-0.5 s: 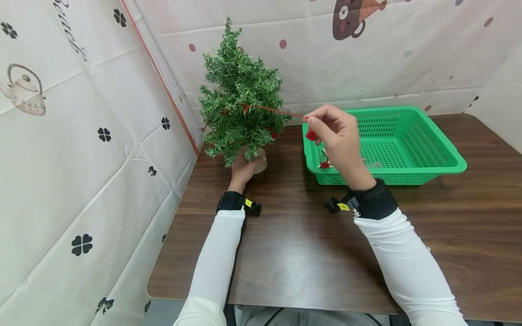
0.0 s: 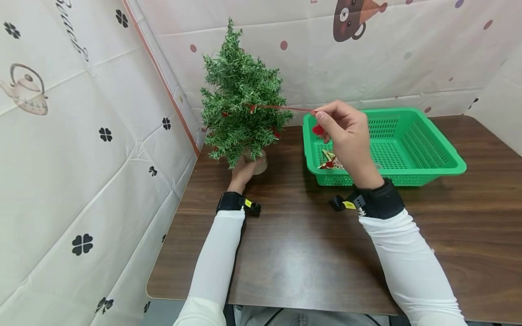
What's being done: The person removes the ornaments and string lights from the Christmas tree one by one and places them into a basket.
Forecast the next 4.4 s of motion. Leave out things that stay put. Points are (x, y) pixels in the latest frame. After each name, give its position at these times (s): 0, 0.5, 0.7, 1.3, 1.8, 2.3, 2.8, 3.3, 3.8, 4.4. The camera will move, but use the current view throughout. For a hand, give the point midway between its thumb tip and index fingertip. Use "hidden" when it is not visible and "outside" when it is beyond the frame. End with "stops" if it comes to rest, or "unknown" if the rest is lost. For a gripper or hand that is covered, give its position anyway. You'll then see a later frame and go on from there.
red string lights: (290, 109) (295, 105) (295, 104) (302, 105) (307, 107) (309, 119) (311, 118) (318, 107) (320, 107) (324, 105)
right hand: (318, 113) (323, 110) (323, 111) (332, 108) (342, 108) (346, 120) (350, 118) (366, 103) (377, 100) (391, 94)

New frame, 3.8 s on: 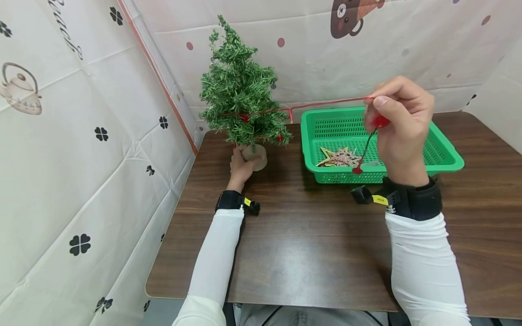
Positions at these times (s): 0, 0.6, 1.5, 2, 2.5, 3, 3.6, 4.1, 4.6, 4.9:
red string lights: (320, 103) (323, 102) (327, 101) (320, 121) (298, 147) (294, 149) (272, 132) (278, 133) (277, 141) (270, 140)
right hand: (377, 96) (391, 90) (400, 84) (371, 125) (346, 160) (335, 159) (280, 137) (285, 135) (284, 146) (277, 144)

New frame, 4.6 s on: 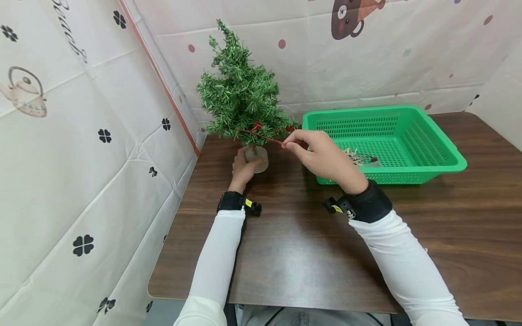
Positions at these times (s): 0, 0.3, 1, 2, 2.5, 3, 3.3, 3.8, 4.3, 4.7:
red string lights: (279, 142) (272, 141) (271, 141) (271, 148) (276, 143) (282, 137) (291, 126) (295, 120) (295, 116) (297, 116)
right hand: (285, 147) (279, 144) (280, 145) (279, 154) (285, 148) (294, 139) (306, 127) (315, 118) (321, 111) (324, 111)

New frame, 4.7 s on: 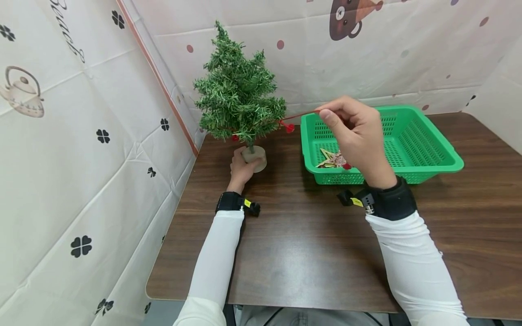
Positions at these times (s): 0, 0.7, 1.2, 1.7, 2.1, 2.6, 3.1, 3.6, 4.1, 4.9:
red string lights: (297, 116) (293, 147) (286, 165) (276, 183) (287, 161) (305, 121) (314, 111) (316, 112) (314, 121) (297, 153)
right hand: (323, 111) (317, 144) (308, 172) (296, 187) (316, 163) (343, 116) (359, 98) (360, 100) (353, 115) (329, 167)

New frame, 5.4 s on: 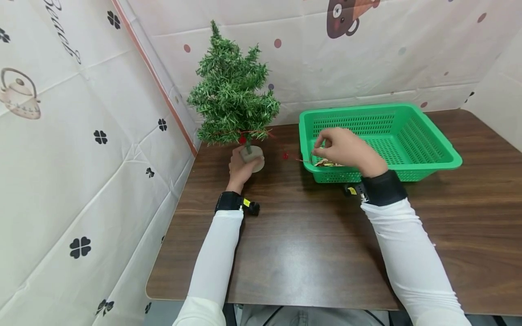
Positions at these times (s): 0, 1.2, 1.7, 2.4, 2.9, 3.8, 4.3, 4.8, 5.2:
red string lights: (287, 156) (271, 140) (270, 145) (275, 153) (273, 166) (281, 165) (281, 155) (281, 152) (286, 147)
right hand: (316, 153) (277, 143) (277, 146) (288, 156) (284, 173) (301, 174) (303, 164) (304, 158) (311, 154)

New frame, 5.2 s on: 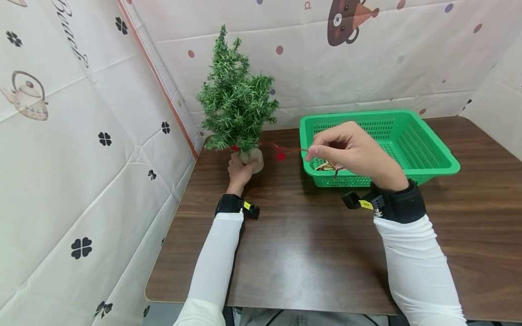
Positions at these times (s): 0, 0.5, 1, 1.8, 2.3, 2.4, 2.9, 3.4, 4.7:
red string lights: (290, 149) (292, 147) (297, 142) (299, 143) (305, 122) (306, 120) (310, 114) (299, 120) (306, 116)
right hand: (314, 156) (316, 153) (324, 146) (327, 148) (338, 115) (342, 109) (351, 99) (342, 106) (357, 95)

